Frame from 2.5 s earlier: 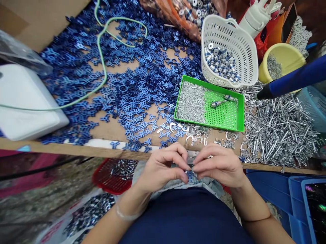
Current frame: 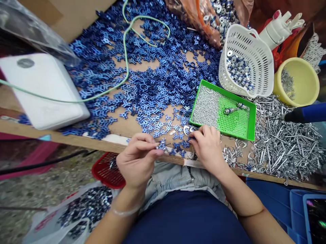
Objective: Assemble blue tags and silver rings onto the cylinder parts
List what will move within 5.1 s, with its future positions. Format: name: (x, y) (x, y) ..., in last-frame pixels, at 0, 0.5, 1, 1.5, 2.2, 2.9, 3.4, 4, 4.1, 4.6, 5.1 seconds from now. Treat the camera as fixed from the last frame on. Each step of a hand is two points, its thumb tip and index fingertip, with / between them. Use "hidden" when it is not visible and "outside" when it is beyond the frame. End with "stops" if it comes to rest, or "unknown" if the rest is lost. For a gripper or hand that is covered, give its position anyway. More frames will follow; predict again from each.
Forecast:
blue tag assembly with curved silver rings: (162, 145) (170, 151) (164, 150) (174, 154) (190, 169) (197, 174) (192, 153) (191, 151) (191, 153) (190, 166) (194, 166)
silver cylinder with blue band: (229, 110) (229, 110) (229, 110) (229, 110) (229, 110) (229, 110) (230, 109) (206, 163) (206, 164) (202, 172) (204, 169)
left hand: (163, 149)/(157, 146) (172, 155)/(165, 152) (168, 155)/(160, 153) (175, 160)/(167, 157) (190, 175)/(190, 173) (197, 182)/(202, 176) (194, 161)/(195, 152) (193, 161)/(197, 148) (194, 165)/(198, 151) (194, 171)/(207, 160) (198, 172)/(201, 171)
right hand: (190, 139)/(191, 137) (193, 140)/(192, 141) (180, 138)/(180, 137) (183, 146)/(187, 148) (190, 176)/(194, 168) (206, 176)/(204, 169) (236, 113)/(234, 111) (218, 173)/(213, 164) (219, 175)/(212, 166) (210, 176)/(206, 172) (207, 172)/(208, 170)

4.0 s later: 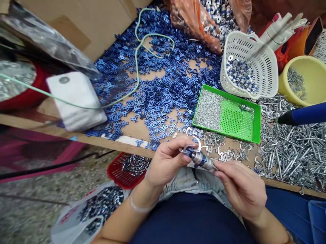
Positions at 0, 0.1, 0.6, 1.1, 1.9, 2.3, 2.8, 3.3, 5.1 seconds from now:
blue electric screwdriver: (305, 115) (305, 115) (305, 115) (305, 115) (305, 115) outside outside hidden (316, 141)
blue tag assembly with curved silver rings: (190, 150) (189, 152) (189, 165) (193, 165) (198, 163) (210, 166) (210, 167) (210, 167) (151, 178)
silver cylinder with blue band: (203, 161) (203, 162) (200, 171) (202, 167) (195, 166) (207, 168) (206, 169) (207, 170) (145, 180)
left hand: (190, 159)/(195, 148) (191, 163)/(196, 150) (193, 170)/(204, 159) (194, 169)/(198, 169) (196, 162)/(201, 164) (213, 169)/(213, 167) (214, 171)/(216, 168) (215, 170)/(215, 168) (151, 184)/(152, 178)
right hand: (217, 173)/(211, 163) (218, 175)/(210, 166) (210, 177)/(206, 172) (207, 172)/(208, 170) outside outside (285, 114)/(305, 107) unknown

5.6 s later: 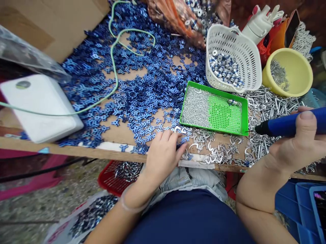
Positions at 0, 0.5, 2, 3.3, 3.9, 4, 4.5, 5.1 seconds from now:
blue electric screwdriver: (295, 125) (307, 105) stops
blue tag assembly with curved silver rings: hidden (178, 142) (195, 161) (199, 176) (190, 168) (191, 168) (189, 167) (193, 169)
left hand: (185, 144)/(181, 139) (176, 145)/(174, 144) (192, 164)/(195, 159) (198, 180)/(199, 167) (189, 170)/(190, 168) (189, 171)/(189, 166) (187, 170)/(188, 166) (192, 172)/(192, 167)
right hand: (303, 115)/outside (221, 146)/(219, 139) (214, 165)/(214, 157) (200, 174)/(200, 177) (196, 144)/(195, 144) (199, 142)/(196, 143) (198, 147)/(199, 150) (203, 160)/(203, 162)

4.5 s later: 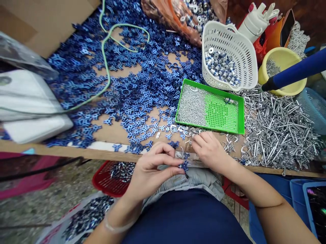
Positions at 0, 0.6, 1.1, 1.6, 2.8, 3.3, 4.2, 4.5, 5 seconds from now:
blue tag assembly with curved silver rings: (184, 166) (188, 168) (186, 175) (182, 160) (181, 151) (144, 142) (144, 137) (144, 138) (170, 149)
left hand: (182, 169)/(183, 165) (187, 171)/(187, 166) (186, 178)/(186, 171) (182, 163)/(180, 157) (181, 153)/(179, 148) (146, 137)/(141, 136) (146, 138)/(139, 138) (146, 138)/(138, 136) (169, 152)/(165, 150)
right hand: (194, 145)/(195, 149) (199, 159)/(199, 161) (198, 155)/(194, 152) (201, 149)/(194, 146) (205, 158)/(198, 147) (180, 128)/(176, 127) (165, 127)/(167, 126) (185, 145)/(184, 147) (186, 148)/(187, 147)

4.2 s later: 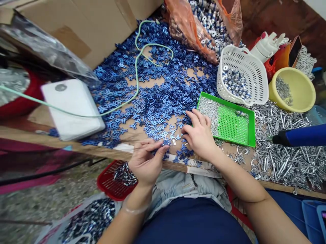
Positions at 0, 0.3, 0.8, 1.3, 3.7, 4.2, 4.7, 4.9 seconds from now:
silver cylinder with blue band: (240, 114) (240, 114) (240, 114) (240, 114) hidden hidden (232, 176) (227, 171)
blue tag assembly with curved silver rings: (166, 143) (166, 143) (190, 156) (201, 162) hidden hidden hidden (213, 158)
left hand: (167, 144)/(162, 143) (167, 144)/(162, 142) (187, 158)/(186, 157) (196, 163)/(199, 164) unknown
right hand: (182, 134)/(184, 133) (200, 153)/(199, 155) (203, 156)/(203, 156) (206, 165)/(205, 163) unknown

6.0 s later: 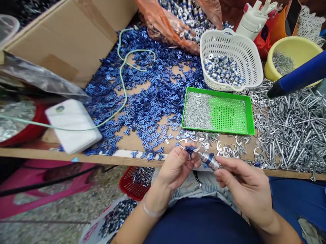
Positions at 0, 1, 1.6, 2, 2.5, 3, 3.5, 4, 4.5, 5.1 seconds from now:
silver cylinder with blue band: (210, 161) (221, 116) stops
blue tag assembly with curved silver rings: (190, 150) (196, 153) (196, 154) (198, 157) (199, 158) (198, 163) (199, 165) (198, 167) stops
left hand: (187, 151)/(195, 147) (194, 148)/(201, 153) (196, 152)/(199, 159) (198, 158)/(201, 162) (195, 158)/(192, 156) (196, 162)/(198, 159) (199, 169)/(197, 161) (199, 169)/(196, 167) stops
right hand: (217, 172)/(213, 159) (208, 152)/(203, 148) (201, 156)/(197, 152) (203, 160)/(198, 154) (203, 161)/(201, 158) (202, 166)/(200, 163) (202, 167)/(200, 165) (202, 168)/(198, 166) (202, 170)/(198, 168) (204, 171)/(202, 168)

